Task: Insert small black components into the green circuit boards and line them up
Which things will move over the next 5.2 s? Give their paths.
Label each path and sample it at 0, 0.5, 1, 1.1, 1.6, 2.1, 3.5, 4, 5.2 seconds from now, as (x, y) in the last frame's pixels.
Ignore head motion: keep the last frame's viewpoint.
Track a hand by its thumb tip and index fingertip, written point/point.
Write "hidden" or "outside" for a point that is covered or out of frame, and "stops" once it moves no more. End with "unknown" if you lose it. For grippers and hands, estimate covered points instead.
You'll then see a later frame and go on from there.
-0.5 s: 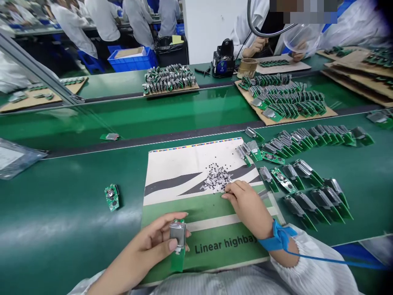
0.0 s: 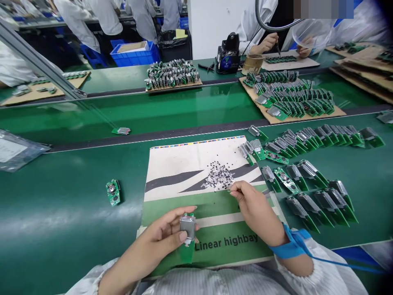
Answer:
green circuit board with silver display: (187, 235) (216, 233) (218, 237) (218, 237) (217, 237) (215, 234) (224, 223) (266, 212) (298, 209)
green circuit board with silver display: (122, 131) (122, 131) (122, 131) (122, 131) (122, 131) (122, 131) (122, 131) (204, 120) (183, 226)
small black component with metal leads: (228, 190) (227, 217) (221, 222) (221, 222) (218, 223) hidden hidden hidden hidden
left hand: (190, 230)/(196, 210) (225, 249)/(228, 228) (231, 264)/(228, 239) (230, 264)/(226, 240) (229, 261)/(228, 244) (225, 253)/(228, 232) (224, 238)/(229, 222) (207, 123)/(207, 116) (188, 231)/(191, 233)
right hand: (237, 189)/(233, 198) (238, 220)/(232, 227) (231, 228)/(224, 234) (234, 230)/(225, 239) (234, 230)/(226, 239) (227, 227)/(229, 225) (228, 230)/(222, 216) (269, 205)/(259, 199) (234, 187)/(232, 194)

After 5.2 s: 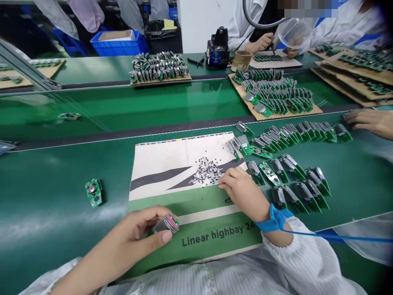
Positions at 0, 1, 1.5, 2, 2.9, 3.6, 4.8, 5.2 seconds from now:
green circuit board with silver display: (167, 225) (202, 226) (203, 231) (202, 233) (197, 232) (198, 234) (219, 209) (266, 218)
green circuit board with silver display: (69, 116) (69, 116) (69, 116) (69, 116) (69, 116) (69, 116) (69, 116) (178, 104)
small black component with metal leads: hidden (212, 213) (208, 219) (207, 221) (206, 220) hidden hidden hidden
left hand: (172, 230)/(176, 231) (212, 235)/(215, 237) (214, 244)/(210, 238) (213, 246)/(208, 240) (214, 245)/(215, 236) (213, 249)/(214, 233) (218, 233)/(214, 210) (182, 113)/(181, 108)
right hand: (221, 183)/(219, 189) (221, 212)/(215, 214) (222, 223)/(213, 228) (222, 225)/(213, 233) (222, 220)/(213, 227) (223, 221)/(219, 224) (219, 214)/(220, 211) (254, 206)/(242, 203)

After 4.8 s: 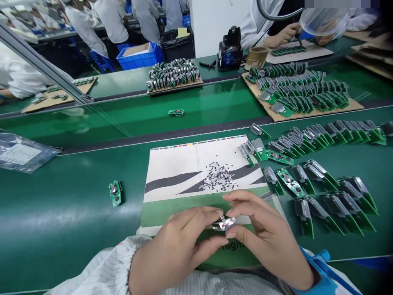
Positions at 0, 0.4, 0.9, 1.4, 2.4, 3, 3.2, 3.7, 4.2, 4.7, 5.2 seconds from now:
green circuit board with silver display: (224, 224) (277, 238) outside (340, 184) (356, 195) stops
green circuit board with silver display: (176, 112) (189, 108) (193, 109) (176, 174) (187, 233) (193, 234) (185, 243) (187, 242) (190, 244) (187, 245) (194, 242)
small black component with metal leads: hidden hidden hidden hidden (233, 207) (217, 225) (210, 230) (210, 222) (210, 225) (209, 226) (208, 227)
left hand: (226, 246)/(222, 220) (193, 117)/(192, 112) (197, 110)/(194, 107) (182, 194)/(186, 183) (193, 219)/(203, 209) (212, 241)/(212, 216) (207, 243)/(205, 231) (216, 242)/(224, 220) (224, 262)/(224, 223) (224, 263)/(225, 226) (221, 259)/(229, 236)
right hand: (228, 225)/(228, 222) (269, 219)/(255, 214) outside (325, 183)/(323, 185) (235, 202)/(233, 207) (229, 226)/(223, 232) (226, 230)/(219, 237) (224, 224)/(221, 237) (222, 232)/(218, 246) (221, 236)/(219, 245) (221, 232)/(221, 246)

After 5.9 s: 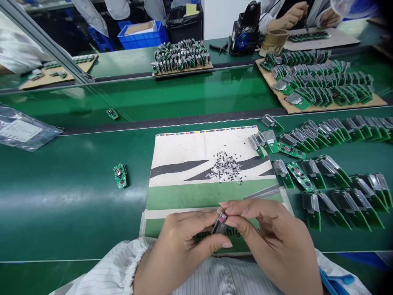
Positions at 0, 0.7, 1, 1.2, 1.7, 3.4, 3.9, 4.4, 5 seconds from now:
green circuit board with silver display: (220, 222) (220, 221) (221, 221) (221, 221) (222, 216) outside outside stops
green circuit board with silver display: (112, 113) (112, 113) (112, 113) (112, 113) (112, 113) hidden (202, 205) (187, 217) (199, 215)
left hand: (236, 244)/(240, 218) (238, 240)/(233, 221) (237, 239)/(233, 222) (237, 238)/(233, 218) (232, 235)/(233, 217) unknown
right hand: (235, 211)/(238, 220) (238, 209)/(237, 222) (240, 207)/(239, 222) (239, 206)/(238, 223) (231, 216)/(234, 207) outside/(391, 175) (242, 180)/(239, 186) (232, 178)/(225, 186) (230, 175)/(223, 180)

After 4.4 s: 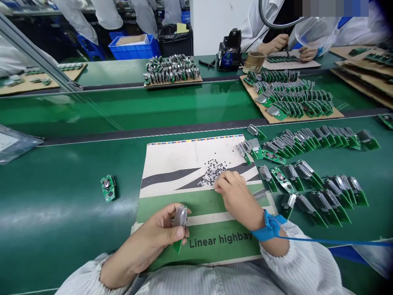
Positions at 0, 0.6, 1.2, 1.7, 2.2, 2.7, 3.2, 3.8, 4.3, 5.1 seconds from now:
green circuit board with silver display: (180, 226) (192, 224) (202, 228) (217, 232) (215, 233) (214, 233) (212, 233) (213, 233) (213, 232) (208, 239)
small black component with metal leads: hidden hidden (224, 189) (229, 209) (220, 218) (219, 221) (218, 222) (218, 223) hidden hidden
left hand: (190, 228)/(188, 219) (197, 221)/(197, 217) (205, 220)/(208, 213) (222, 239)/(228, 221) (222, 244)/(234, 224) (221, 249)/(234, 215) (221, 251)/(233, 212) (219, 248)/(233, 212) (219, 249)/(233, 219) (214, 248)/(232, 237)
right hand: (223, 186)/(217, 193) (221, 182)/(214, 188) (229, 187)/(223, 184) (233, 210)/(229, 215) (237, 220)/(227, 228) (234, 225)/(232, 232) (236, 231)/(228, 228) (233, 223)/(233, 232) (232, 228)/(234, 219) (225, 222)/(225, 227)

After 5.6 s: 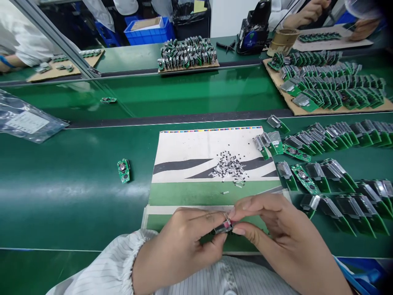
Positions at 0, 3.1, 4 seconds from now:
green circuit board with silver display: (109, 100) (150, 100) (173, 147)
left hand: (222, 232)/(243, 227) (145, 79)/(146, 80) unknown
right hand: (241, 220)/(240, 219) (271, 198)/(264, 196) unknown

